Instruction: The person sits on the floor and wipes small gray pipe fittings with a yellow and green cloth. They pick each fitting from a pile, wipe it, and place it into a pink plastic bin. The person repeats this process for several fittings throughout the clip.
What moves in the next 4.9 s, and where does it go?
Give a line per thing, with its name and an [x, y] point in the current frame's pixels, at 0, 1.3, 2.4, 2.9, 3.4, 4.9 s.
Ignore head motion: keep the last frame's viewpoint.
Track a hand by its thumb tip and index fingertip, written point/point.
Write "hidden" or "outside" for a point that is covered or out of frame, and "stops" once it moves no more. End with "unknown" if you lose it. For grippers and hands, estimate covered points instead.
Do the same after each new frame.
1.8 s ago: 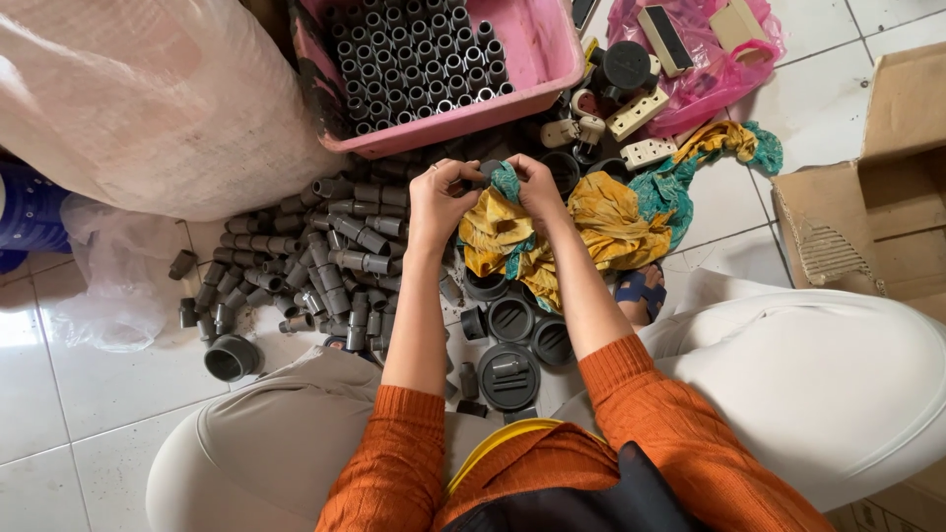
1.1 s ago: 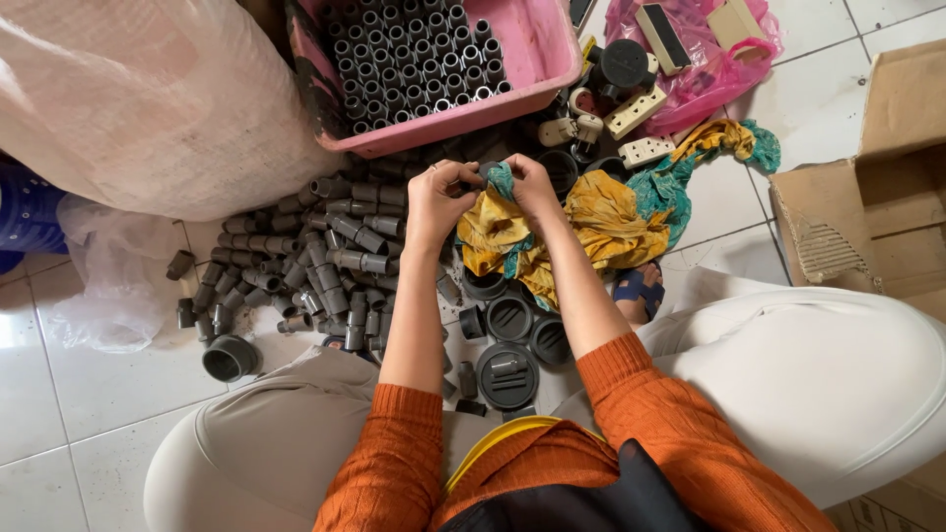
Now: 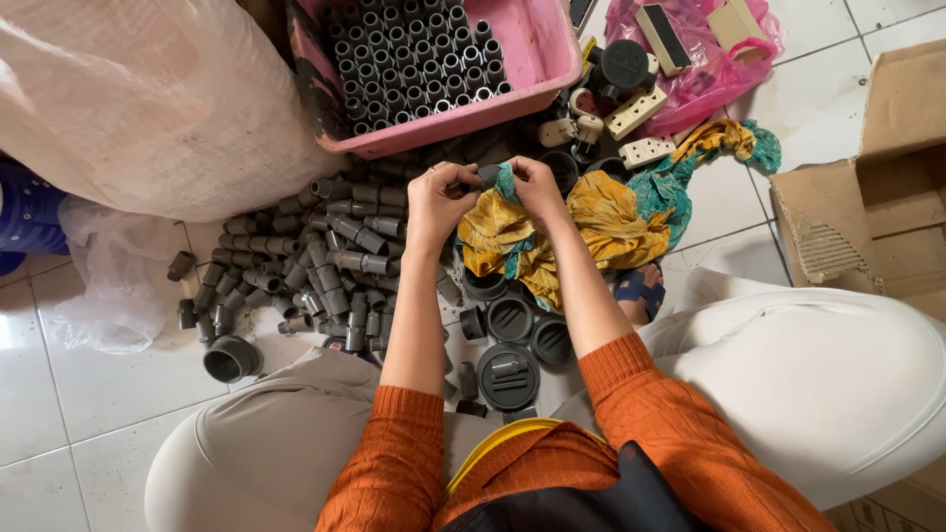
right hand: [493, 174]/[494, 174] [495, 181]/[494, 176] [493, 184]/[495, 179] [488, 186]/[491, 180] [495, 183]/[495, 175] [502, 177]/[514, 165]

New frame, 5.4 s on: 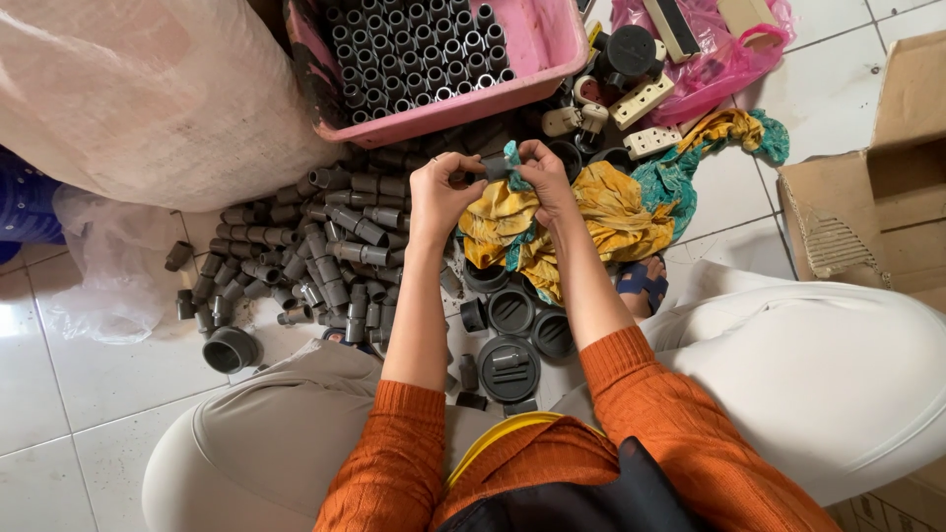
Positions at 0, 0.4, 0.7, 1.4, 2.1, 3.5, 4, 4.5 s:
small gray pipe fitting: [492, 167] [492, 167] [497, 173] [487, 174] [481, 165] [472, 172] [475, 171] [466, 161]
left hand: [483, 186]/[481, 169] [484, 185]/[480, 168] [494, 187]/[488, 163] [501, 186]/[479, 157] [489, 186]/[474, 145] [479, 188]/[468, 151] [481, 188]/[471, 150] [468, 157]/[454, 151]
right hand: [509, 170]/[521, 154] [509, 166]/[519, 151] [518, 152]/[526, 149] [505, 145]/[509, 145] [546, 161]/[533, 155] [503, 162]/[505, 155] [509, 158]/[506, 152] [493, 161]/[484, 156]

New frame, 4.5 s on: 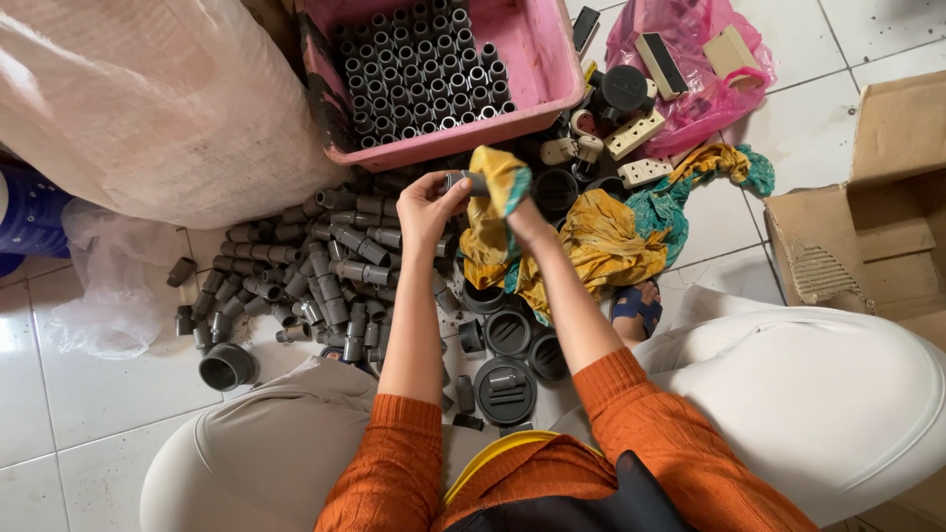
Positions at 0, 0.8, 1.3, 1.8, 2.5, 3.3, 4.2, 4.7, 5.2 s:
yellow and green cloth: [594, 236] [595, 237] [595, 237] [595, 237] [593, 236] [593, 236] [592, 237] [593, 236] [566, 240]
small gray pipe fitting: [469, 183] [505, 219] [470, 187] [476, 189] [458, 171] [451, 185] [463, 177] [392, 161] [482, 194]
left hand: [470, 180]/[457, 174] [508, 235]/[511, 200] [480, 200]/[444, 163] [486, 186]/[467, 177] [442, 173]/[440, 161] [448, 182]/[441, 147] [472, 193]/[448, 144] [405, 160]/[377, 146] [493, 210]/[478, 170]
right hand: [494, 184]/[485, 180] [502, 191]/[498, 197] [490, 184]/[480, 181] [484, 183]/[483, 180] [492, 193]/[485, 193] [441, 249]/[444, 203] [457, 236]/[459, 190] [465, 240]/[469, 220] [474, 209]/[479, 176]

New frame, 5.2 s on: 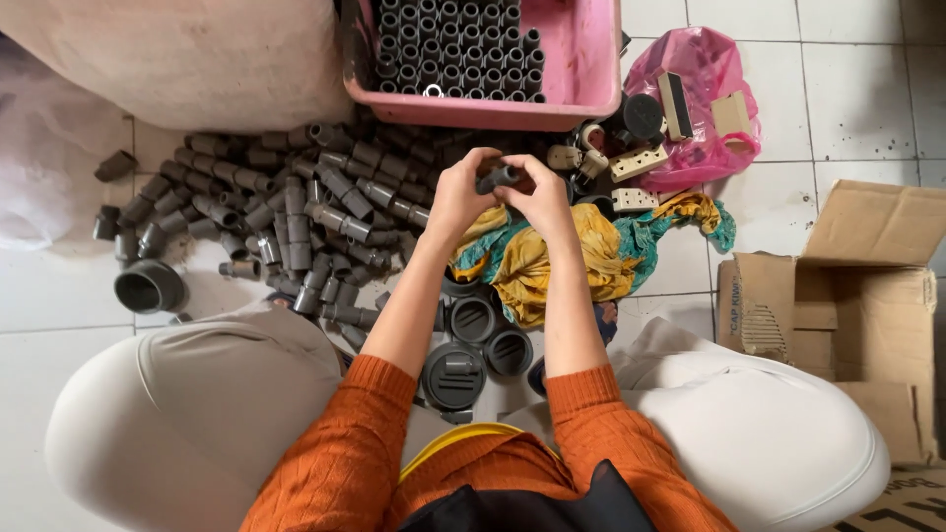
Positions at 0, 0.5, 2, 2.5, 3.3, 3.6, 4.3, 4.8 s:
small gray pipe fitting: [498, 179] [499, 218] [524, 117] outside [540, 8] [540, 11] stops
left hand: [504, 197]/[501, 153] [474, 296]/[479, 241] [522, 138]/[527, 101] [501, 18]/outside [516, 50]/[518, 18] [517, 50]/[518, 20] [516, 50]/[519, 18] [517, 39]/[522, 18]
right hand: [488, 191]/[501, 159] [489, 223]/[496, 204] [531, 129]/[532, 95] outside [544, 17]/[540, 6] [543, 21]/[539, 10] [538, 24]/[535, 12] outside

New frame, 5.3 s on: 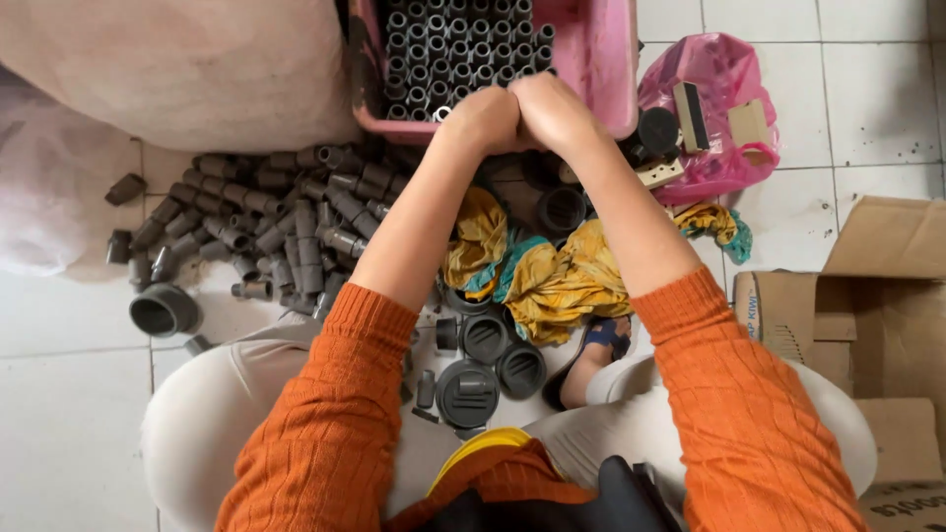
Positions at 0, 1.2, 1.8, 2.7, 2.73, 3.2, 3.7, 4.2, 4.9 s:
yellow and green cloth: [550, 278] [578, 266] [565, 271] [573, 266] [575, 268] [591, 272] stops
small gray pipe fitting: hidden [533, 244] [461, 219] [457, 204] [452, 197] [479, 191] [487, 198] [496, 221] [483, 195]
left hand: [540, 147]/[513, 128] [540, 255]/[543, 242] [474, 231]/[473, 220] [469, 211]/[469, 195] [467, 204]/[468, 186] [489, 203]/[477, 181] [490, 190]/[480, 187] [511, 234]/[514, 214] [504, 200]/[488, 180]
right hand: [527, 105]/[526, 116] [479, 249]/[479, 253] [416, 294]/[414, 290] [444, 242]/[438, 237] [450, 233]/[444, 225] [498, 203]/[498, 188] [489, 205]/[482, 195] [509, 203]/[500, 199] [486, 209]/[485, 198]

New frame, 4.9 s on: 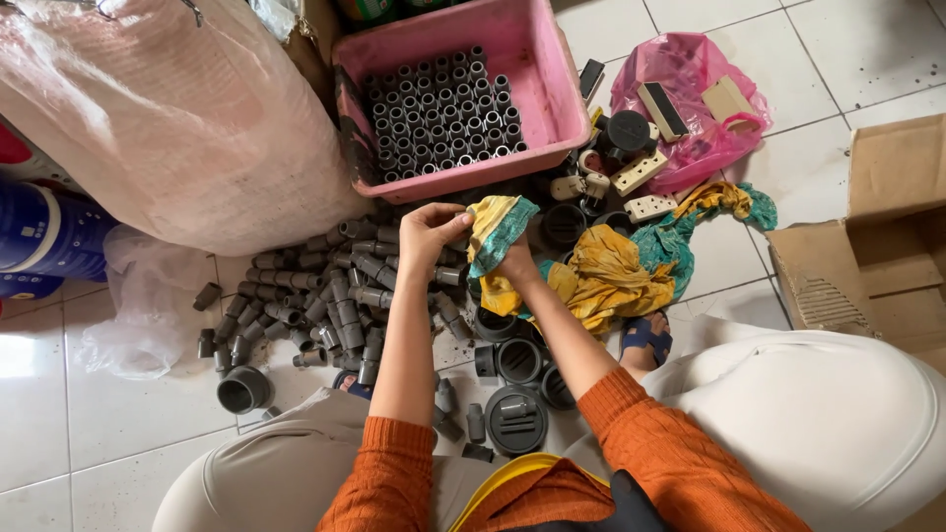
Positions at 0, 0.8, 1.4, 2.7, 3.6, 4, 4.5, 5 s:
yellow and green cloth: [591, 267] [594, 268] [592, 266] [596, 268] [596, 267] [597, 270] [591, 267] [566, 256]
small gray pipe fitting: [464, 220] [463, 211] [466, 213] [485, 224] [471, 211] [479, 201] [466, 189] [463, 162]
left hand: [477, 217]/[463, 205] [482, 222]/[461, 189] [489, 222]/[468, 206] [497, 235]/[492, 207] [489, 223]/[479, 192] [493, 219]/[481, 185] [489, 209]/[474, 165] [487, 186]/[481, 147]
right hand: [473, 232]/[472, 224] [480, 226]/[486, 207] [474, 216]/[476, 208] [495, 208]/[515, 192] [505, 200]/[514, 185] [497, 193]/[506, 179] [483, 175]/[491, 163] [495, 174]/[504, 155]

